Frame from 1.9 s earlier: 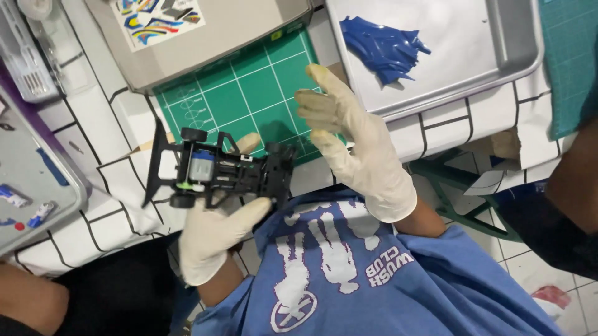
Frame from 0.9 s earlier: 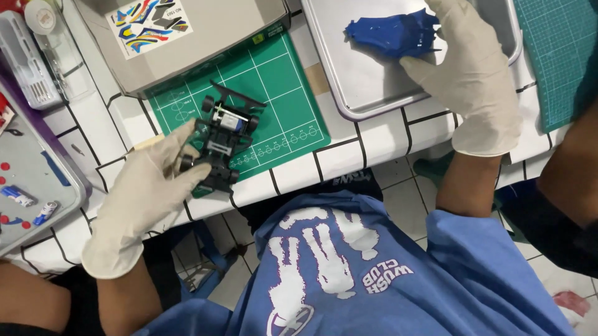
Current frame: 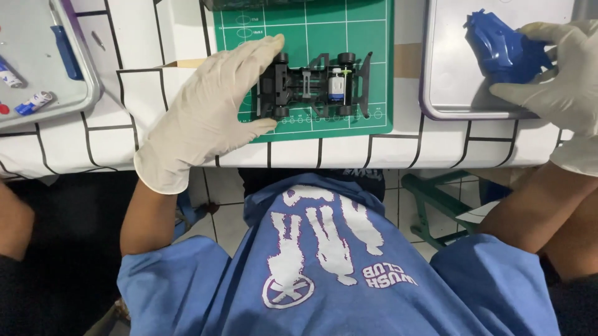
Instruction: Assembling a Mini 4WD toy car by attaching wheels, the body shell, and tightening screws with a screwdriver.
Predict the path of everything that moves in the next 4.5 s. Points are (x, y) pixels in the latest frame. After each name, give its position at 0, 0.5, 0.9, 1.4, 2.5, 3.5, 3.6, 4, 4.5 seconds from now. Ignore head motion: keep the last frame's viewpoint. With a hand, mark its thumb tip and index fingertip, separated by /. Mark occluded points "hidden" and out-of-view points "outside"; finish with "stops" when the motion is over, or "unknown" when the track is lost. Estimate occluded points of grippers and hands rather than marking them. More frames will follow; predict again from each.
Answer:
black toy car chassis: (313, 87) (307, 80) (310, 78) (303, 81) (287, 85) (283, 92) (283, 94) (299, 95) (311, 104)
blue car body shell: (505, 50) (409, 65) (311, 80) (302, 82) (272, 76) (277, 92) (278, 94) (293, 91) (311, 99)
left hand: (272, 125)/(279, 44) (264, 122)/(250, 28) (276, 123)/(249, 28) (276, 122)/(257, 40) (266, 111)/(246, 44) (281, 128)/(248, 40) (283, 134)/(254, 40) (286, 110)/(276, 68) (290, 119)/(301, 80)

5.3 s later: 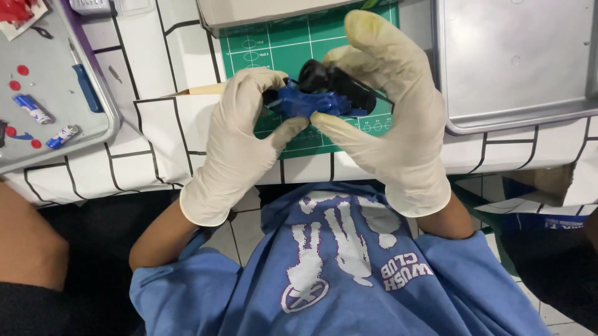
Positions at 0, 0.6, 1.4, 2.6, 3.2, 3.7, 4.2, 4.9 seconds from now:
black toy car chassis: (329, 88) (288, 124) (306, 127) (252, 123) (283, 122) (324, 120) (345, 117) (342, 104)
blue car body shell: (318, 103) (294, 139) (304, 143) (262, 136) (294, 133) (335, 135) (353, 133) (345, 127)
small black body clip: outside outside outside outside (565, 6) (596, 31) hidden hidden
left hand: (299, 123)/(285, 87) (298, 156)/(287, 94) (313, 161)/(292, 122) (293, 138)/(267, 117) (305, 134)/(268, 115) (304, 136)/(314, 115) (324, 125)/(333, 111) (344, 125)/(332, 96)
right hand: (314, 112)/(361, 36) (281, 153)/(251, 75) (345, 119)/(356, 48) (505, 85)/(512, 28) unknown

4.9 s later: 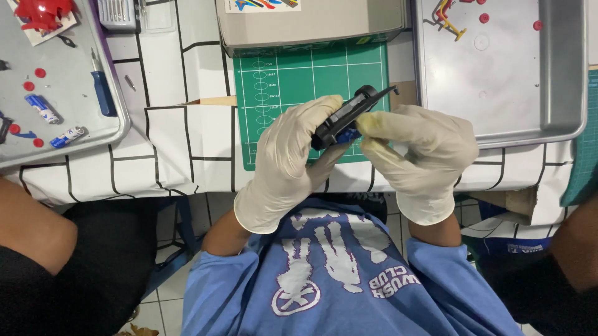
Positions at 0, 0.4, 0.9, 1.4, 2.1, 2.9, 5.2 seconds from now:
black toy car chassis: (346, 116) (339, 112) (344, 113) (349, 125) (349, 164) (343, 175) (304, 110)
blue car body shell: (348, 135) (344, 128) (348, 132) (348, 149) (343, 192) hidden (310, 109)
small red roller: (537, 25) (537, 25) (537, 25) (537, 25) (537, 25) (537, 25) (501, 38)
left hand: (346, 134)/(338, 107) (351, 137)/(329, 97) (337, 127)/(329, 103) (328, 141)/(336, 134) (326, 167)/(338, 152) (346, 185)/(339, 143) (270, 118)/(311, 84)
right hand: (367, 115)/(367, 113) (413, 118)/(424, 101) (366, 116)/(405, 86) (372, 120)/(396, 90) (349, 181)/(378, 104) (344, 182)/(353, 158) (491, 50)/(491, 42)

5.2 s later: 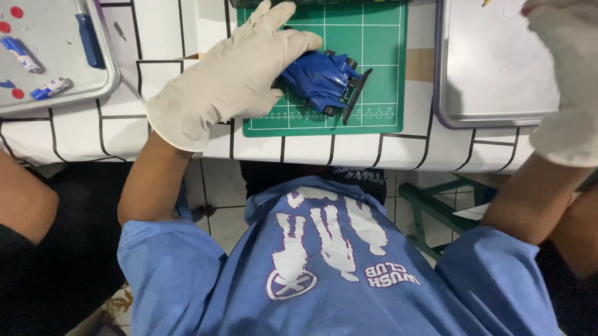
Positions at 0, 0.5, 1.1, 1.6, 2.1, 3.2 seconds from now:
black toy car chassis: (308, 78) (320, 78) stops
blue car body shell: (314, 77) (328, 87) stops
small red roller: (526, 10) (454, 41) (376, 74) (372, 85) stops
left hand: (270, 85)/(317, 49) (338, 141)/(362, 37) (329, 142)/(342, 51) (336, 134)/(342, 52) (338, 126)/(344, 52) (334, 132)/(344, 53)
right hand: (514, 22)/(514, 14) (386, 80)/(384, 61) (379, 83)/(390, 43) (370, 93)/(382, 64) (371, 89)/(382, 64) (375, 87)/(382, 60)

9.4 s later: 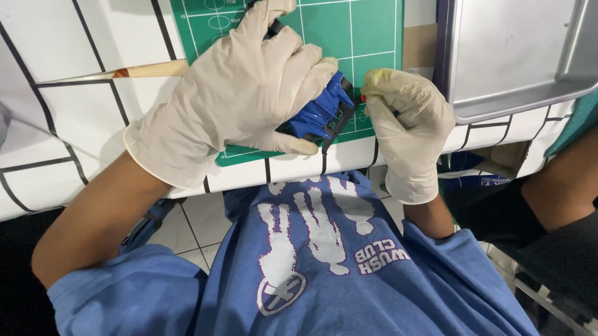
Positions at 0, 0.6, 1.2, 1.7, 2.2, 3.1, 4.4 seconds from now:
black toy car chassis: (303, 93) (303, 94) (306, 87) (307, 87) (307, 87) (305, 88) (269, 67)
blue car body shell: (318, 109) (317, 110) (320, 104) (320, 103) (320, 104) (320, 104) (276, 64)
left hand: (326, 152)/(329, 52) (324, 155)/(329, 52) (330, 150)/(326, 44) (333, 151)/(332, 45) (328, 153)/(330, 50) (330, 154)/(325, 49) (467, 196)/(416, 156)
right hand: (372, 95)/(375, 82) (377, 96)/(375, 83) (398, 84)/(385, 75) (376, 84)/(370, 81) (373, 85)/(374, 83) (373, 93)/(371, 67) (530, 286)/(555, 79)

